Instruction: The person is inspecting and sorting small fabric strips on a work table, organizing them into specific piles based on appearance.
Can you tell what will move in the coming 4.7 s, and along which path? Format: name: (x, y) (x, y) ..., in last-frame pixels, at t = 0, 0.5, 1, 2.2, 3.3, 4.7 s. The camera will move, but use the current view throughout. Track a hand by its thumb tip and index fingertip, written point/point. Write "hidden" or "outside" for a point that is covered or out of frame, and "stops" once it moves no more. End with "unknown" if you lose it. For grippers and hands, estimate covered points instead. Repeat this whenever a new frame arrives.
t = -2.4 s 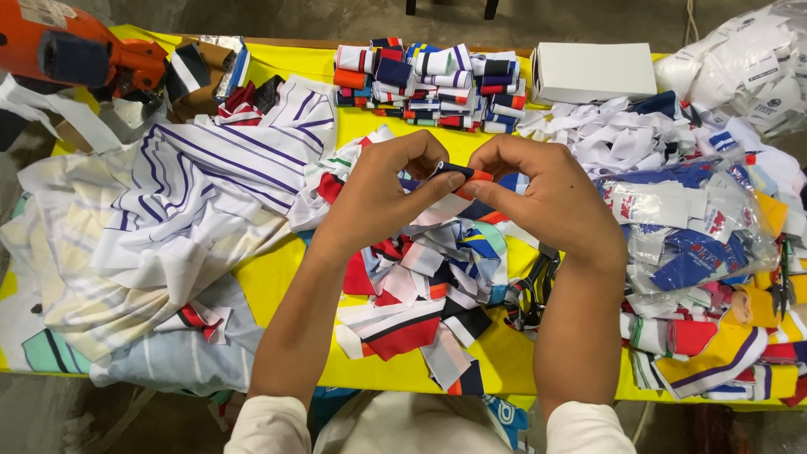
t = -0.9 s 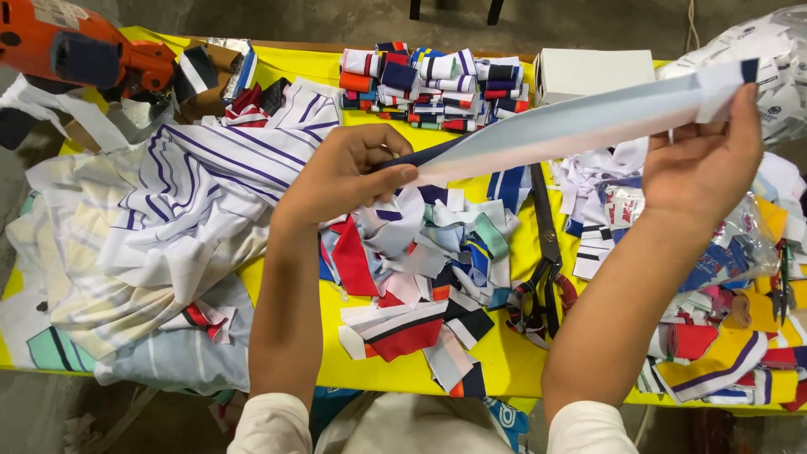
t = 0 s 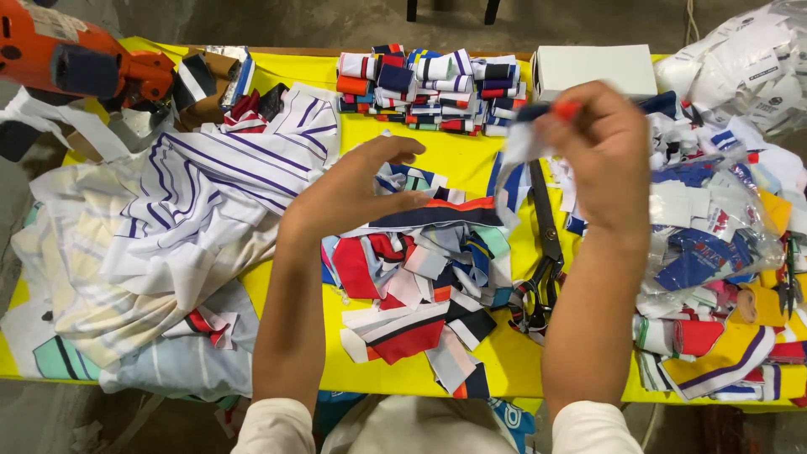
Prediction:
navy and orange fabric strip with pale backing: (514, 170) (453, 167) (457, 187) (447, 178) (448, 178) (441, 186)
left hand: (427, 201)/(423, 150) (449, 177)/(421, 180) (458, 175)/(461, 171) (450, 170)/(457, 157) (442, 162)/(453, 151) (445, 168)/(459, 146)
right hand: (541, 118)/(551, 112) (459, 175)/(466, 160) (467, 173)/(469, 172) (467, 168)/(458, 158) stops

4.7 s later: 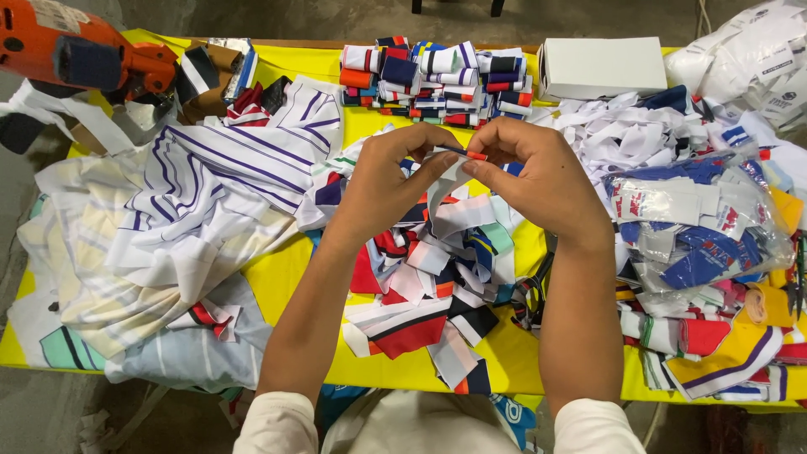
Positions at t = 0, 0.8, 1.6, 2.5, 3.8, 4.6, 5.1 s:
navy and orange fabric strip with pale backing: (448, 179) (450, 177) (462, 186) (461, 154) (466, 185) (466, 195) (452, 167)
left hand: (452, 160)/(466, 138) (448, 156)/(456, 135) (432, 168)/(463, 161) (465, 156)/(457, 116) (464, 180)/(462, 132) (437, 174)/(459, 156) (445, 149)/(441, 122)
right hand: (471, 166)/(462, 154) (471, 165)/(458, 147) (500, 156)/(478, 157) (474, 148)/(465, 131) (479, 162)/(466, 146) (497, 151)/(478, 148) (436, 181)/(432, 135)

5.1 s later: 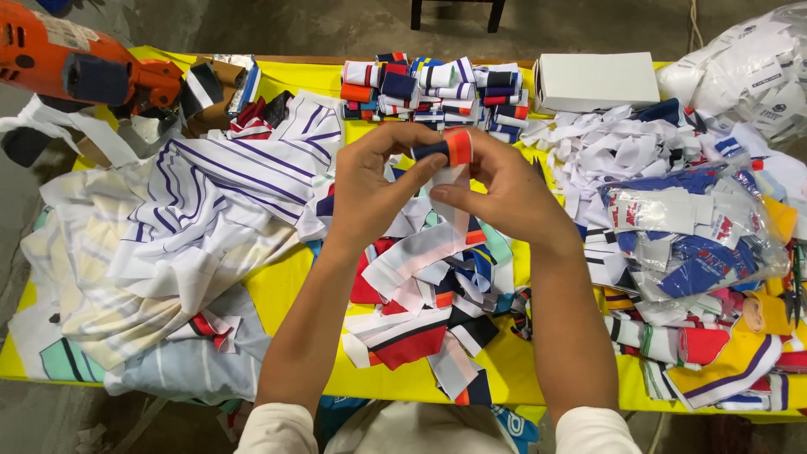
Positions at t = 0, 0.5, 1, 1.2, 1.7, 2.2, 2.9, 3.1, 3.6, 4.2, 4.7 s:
navy and orange fabric strip with pale backing: (449, 179) (361, 143) (378, 166) (382, 166) (460, 184) (450, 199) (449, 182) (442, 182) (451, 190) (446, 174) (326, 143)
left hand: (441, 162)/(437, 137) (210, 85)/(196, 87) (181, 85)/(165, 90) (375, 127)/(368, 102) (457, 187)/(462, 140) (425, 169)/(449, 161) (451, 163)/(456, 147) (440, 157)/(444, 141) (439, 172)/(449, 151) (436, 165)/(435, 140) (140, 103)/(120, 107)
right hand: (433, 193)/(429, 148) (463, 186)/(455, 177) (558, 173)/(563, 150) (518, 163)/(526, 127) (476, 178)/(470, 158) (493, 176)/(473, 168) (447, 174)/(446, 105) (454, 176)/(443, 139) (487, 169)/(470, 158) (445, 196)/(434, 157) (458, 186)/(464, 189)

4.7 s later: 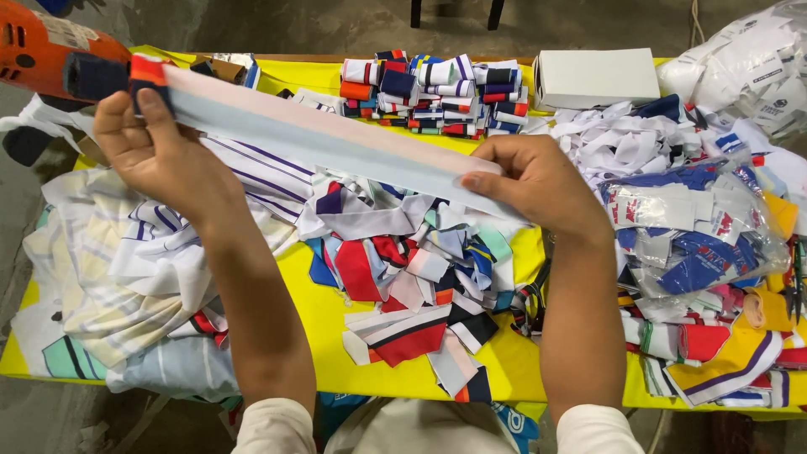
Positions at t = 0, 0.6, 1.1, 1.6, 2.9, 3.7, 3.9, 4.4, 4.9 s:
navy and orange fabric strip with pale backing: (328, 139) (417, 188) (505, 148) (562, 130) (463, 188) (447, 170) (443, 171) (524, 159) (471, 194)
left hand: (144, 98)/(124, 102) (422, 165)/(419, 139) (481, 180)/(479, 164) (368, 146)/(360, 117) (441, 164)/(453, 153) (426, 145)/(440, 132) (427, 147)/(441, 134) (481, 198)/(487, 181) (468, 172)/(471, 148)
right hand: (459, 181)/(466, 185) (477, 181)/(476, 126) (560, 105)/(571, 114) (778, 105)/(782, 106) (485, 173)/(476, 158) (469, 150)/(460, 133) (454, 157)/(447, 148) (593, 91)/(603, 88) (478, 167)/(469, 162)

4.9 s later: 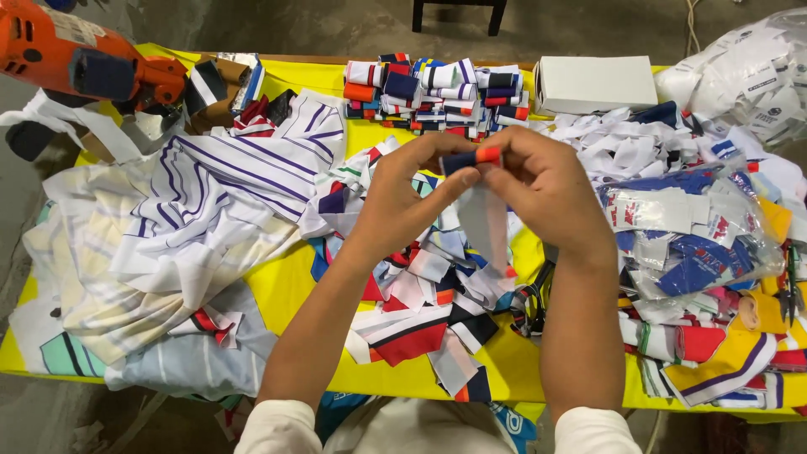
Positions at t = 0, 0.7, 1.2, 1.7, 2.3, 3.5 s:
navy and orange fabric strip with pale backing: (477, 195) (361, 144) (374, 120) (391, 101) (434, 189) (462, 188)
left hand: (474, 173)/(477, 150) (221, 82)/(228, 86) (164, 95)/(162, 85) (171, 101)/(164, 96) (437, 157)/(432, 144) (450, 190)/(474, 141)
right hand: (483, 169)/(475, 164) (462, 201)/(454, 181) (554, 151)/(556, 151) (618, 108)/(616, 108) (499, 164)/(491, 139) (481, 162)/(484, 150)

